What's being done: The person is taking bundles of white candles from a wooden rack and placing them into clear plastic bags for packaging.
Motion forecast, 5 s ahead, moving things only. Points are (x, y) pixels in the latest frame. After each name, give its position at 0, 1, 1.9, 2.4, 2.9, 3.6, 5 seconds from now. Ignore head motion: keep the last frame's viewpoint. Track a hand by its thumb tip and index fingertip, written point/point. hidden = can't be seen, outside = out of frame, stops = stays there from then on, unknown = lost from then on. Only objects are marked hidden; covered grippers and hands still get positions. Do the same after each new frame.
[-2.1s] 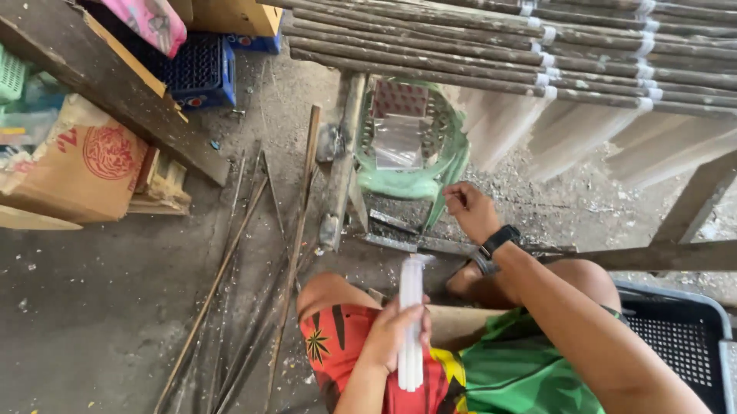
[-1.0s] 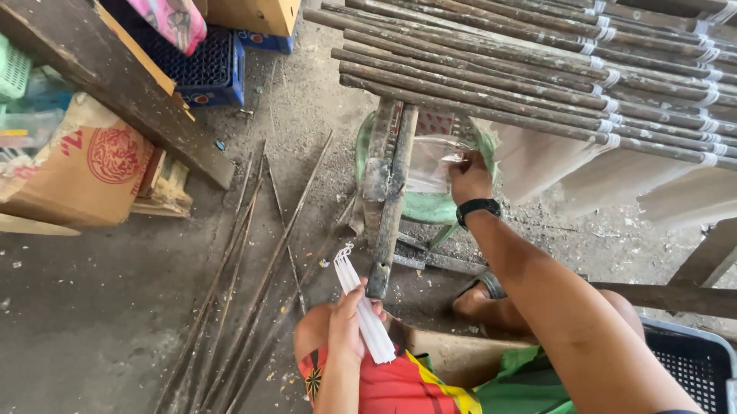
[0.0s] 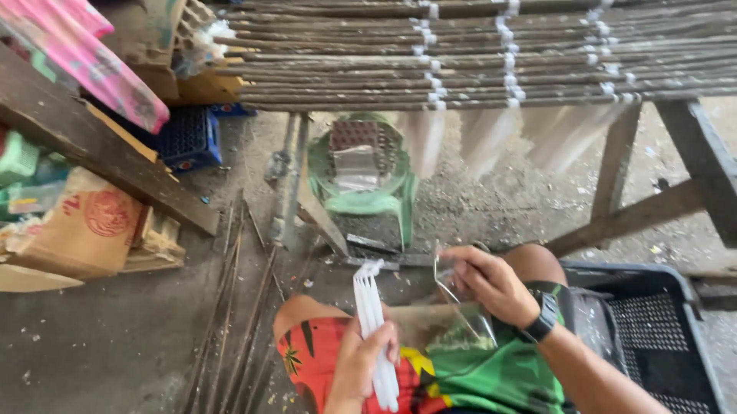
bundle of white candles: (375, 338) (337, 288) (406, 307) (434, 353) (436, 330) (441, 311) (583, 321)
clear plastic bag: (463, 301) (434, 286) (446, 305) (459, 253) (438, 281) (443, 309) (584, 313)
left hand: (390, 324)/(389, 316) (353, 282)/(343, 275) (422, 301)/(414, 293) (455, 347)/(453, 328) (454, 310)/(453, 308) (461, 339)/(423, 291) (574, 313)/(553, 265)
right hand: (462, 263)/(441, 255) (508, 305)/(507, 311) (473, 303)/(470, 297) (463, 297)/(448, 292) (452, 303)/(445, 303) (457, 298)/(451, 295) (557, 351)/(553, 341)

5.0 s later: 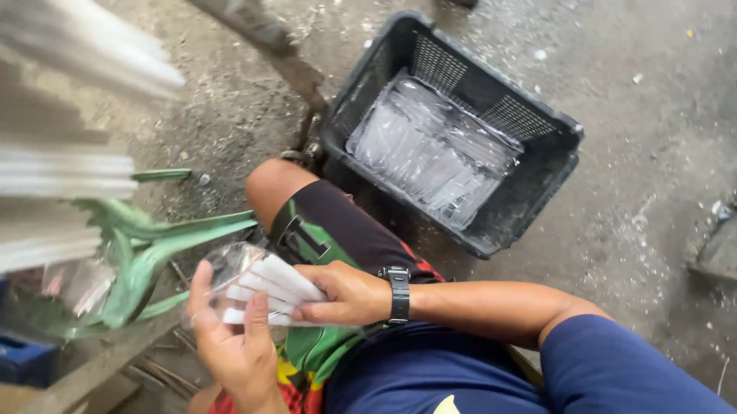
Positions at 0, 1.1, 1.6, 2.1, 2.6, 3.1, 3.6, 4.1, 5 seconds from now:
bundle of white candles: (272, 292) (444, 173) (446, 166) hidden hidden hidden hidden hidden hidden
clear plastic bag: (259, 292) (448, 169) (448, 162) hidden hidden hidden hidden hidden hidden
left hand: (258, 298)/(204, 269) (380, 218)/(364, 197) (395, 231)/(381, 207) (198, 296)/(180, 290) (158, 334)/(144, 328) outside (112, 358)/(110, 286) (127, 395)/(101, 382) outside/(187, 356)
right hand: (298, 319)/(298, 302) (444, 183)/(443, 187) (436, 194)/(436, 191) (356, 288)/(343, 278) (221, 330)/(216, 329) (182, 352)/(184, 356) outside outside outside

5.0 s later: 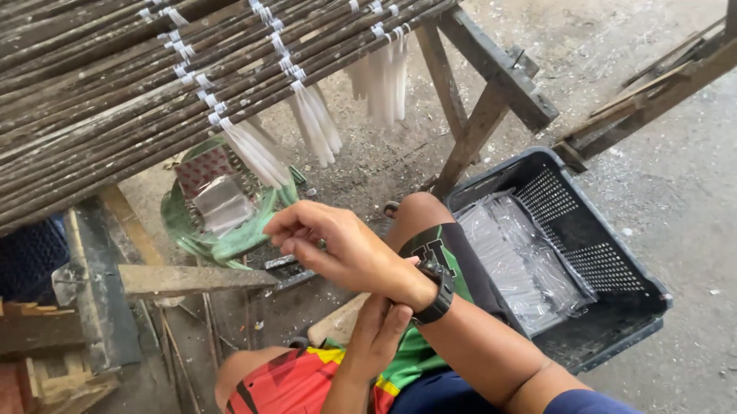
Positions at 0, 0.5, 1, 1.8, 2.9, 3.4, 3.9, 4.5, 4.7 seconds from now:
long wooden rod: (297, 85) (297, 85) (297, 85) (297, 85) (297, 85) (297, 85) (297, 85) (316, 80) (319, 89)
left hand: (406, 305)/(413, 260) (397, 299)/(388, 283) (419, 300)/(438, 266) (403, 295)/(431, 272) (380, 308)/(416, 265) (353, 320)/(375, 292) (356, 317)/(372, 299) (308, 234)/(301, 225) (259, 178)/(239, 168)
right hand: (289, 239)/(268, 234) (309, 227)/(299, 222) (297, 251)/(289, 245) (296, 254)/(282, 261) (293, 263)/(284, 257) (294, 243)/(290, 226) (323, 126)/(308, 70) (321, 138)/(307, 81) (327, 140)/(315, 87)

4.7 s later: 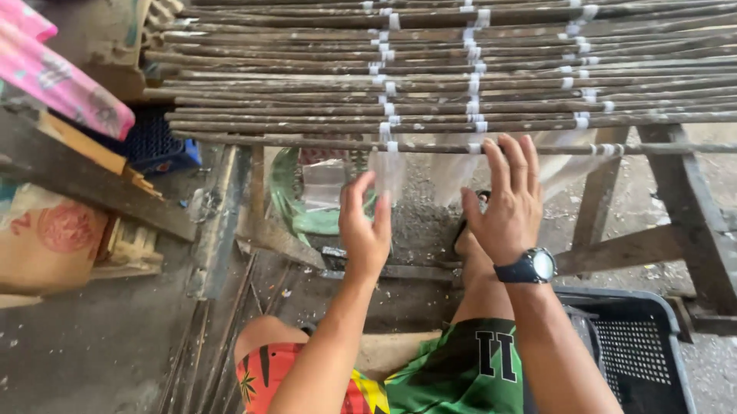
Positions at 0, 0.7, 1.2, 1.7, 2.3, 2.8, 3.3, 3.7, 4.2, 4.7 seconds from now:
bundle of white candles: (389, 178) (406, 241) (403, 276) (299, 268) (180, 311) (328, 297) (327, 281) (327, 278) (328, 290) (315, 309)
clear plastic bag: hidden hidden hidden hidden hidden hidden hidden (344, 179) (313, 178) (312, 194)
long wooden rod: (489, 148) (492, 185) (474, 193) (492, 177) (481, 170) stops
left hand: (385, 195)/(374, 176) (425, 235)/(419, 229) (419, 279)/(426, 262) (311, 264)/(319, 244) (190, 315)/(206, 295) (330, 277)/(336, 281) (329, 259)/(334, 262) (329, 255)/(333, 262) (333, 272)/(336, 274) (326, 296)/(327, 292)
right hand: (463, 192)/(486, 144) (490, 201)/(503, 172) (437, 207)/(445, 188) (498, 202)/(504, 184) (470, 190)/(477, 180) (342, 224)/(343, 221) (359, 189)/(364, 184) (354, 175)/(357, 181) (327, 170)/(326, 169) (346, 181)/(343, 182)

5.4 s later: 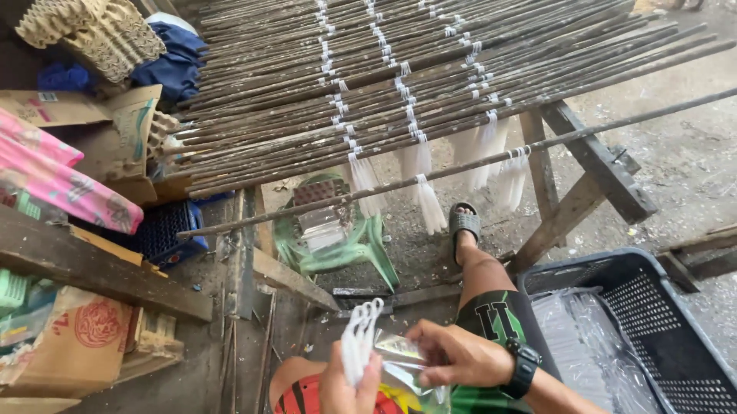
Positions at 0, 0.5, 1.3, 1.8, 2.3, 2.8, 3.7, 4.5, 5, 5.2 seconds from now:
bundle of white candles: (357, 347) (292, 362) (398, 337) (357, 335) (356, 343) (411, 390) (414, 373) (406, 345) (453, 341) (444, 325)
clear plastic bag: (409, 368) (381, 357) (425, 349) (435, 307) (428, 321) (421, 299) (421, 326) (404, 334) (445, 331) (442, 316)
left hand: (376, 358)/(365, 354) (307, 352)/(288, 341) (409, 348)/(399, 332) (376, 334)/(370, 327) (376, 333)/(367, 324) (429, 382)/(423, 354) (432, 368)/(421, 327) (435, 375)/(384, 326) (422, 322)/(412, 277) (434, 311)/(411, 275)
right hand: (419, 380)/(414, 352) (455, 349)/(453, 352) (430, 342)/(422, 335) (452, 308)/(451, 314) (442, 314)/(441, 315) (425, 318)/(424, 318) (404, 352)/(400, 352) (413, 328)/(409, 332) (454, 323)/(429, 349) (453, 336)/(438, 340)

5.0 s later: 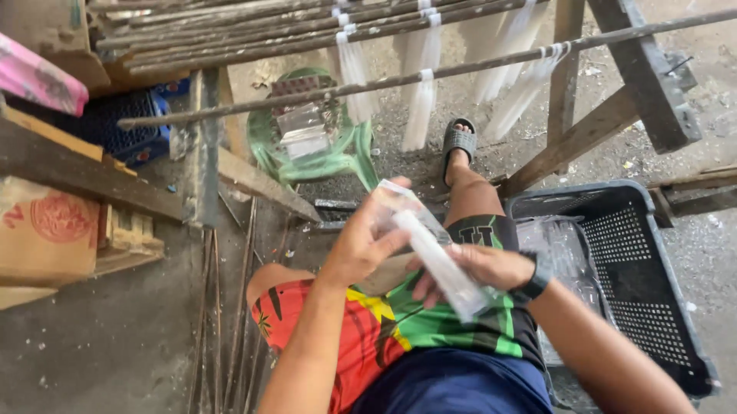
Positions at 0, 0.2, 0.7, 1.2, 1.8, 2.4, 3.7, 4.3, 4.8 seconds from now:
bundle of white candles: (440, 265) (432, 246) (482, 245) (572, 243) (582, 260) (534, 240) hidden hidden hidden
clear plastic bag: (433, 253) (430, 237) (483, 228) (575, 233) (594, 258) (542, 239) hidden hidden hidden
bundle of white candles: (419, 115) (419, 115) (419, 115) (419, 115) (419, 115) (419, 115) (431, 149) (291, 159) (166, 234)
long wooden rod: (438, 72) (438, 72) (438, 72) (438, 72) (438, 72) (438, 72) (461, 70) (425, 56) (428, 79)
left hand: (410, 242)/(403, 193) (422, 231)/(401, 190) (488, 238)/(470, 224) (589, 232)/(566, 201) (565, 240)/(555, 231) (583, 216)/(568, 217) (449, 125)/(447, 119) (281, 129)/(290, 113) (141, 218)/(141, 206)
right hand: (444, 246)/(413, 269) (440, 258)/(423, 260) (484, 253)/(477, 254) (569, 253)/(557, 240) (596, 258)/(597, 255) (548, 241)/(547, 248) (454, 75)/(452, 48) (483, 52)/(482, 40) (452, 70)/(457, 59)

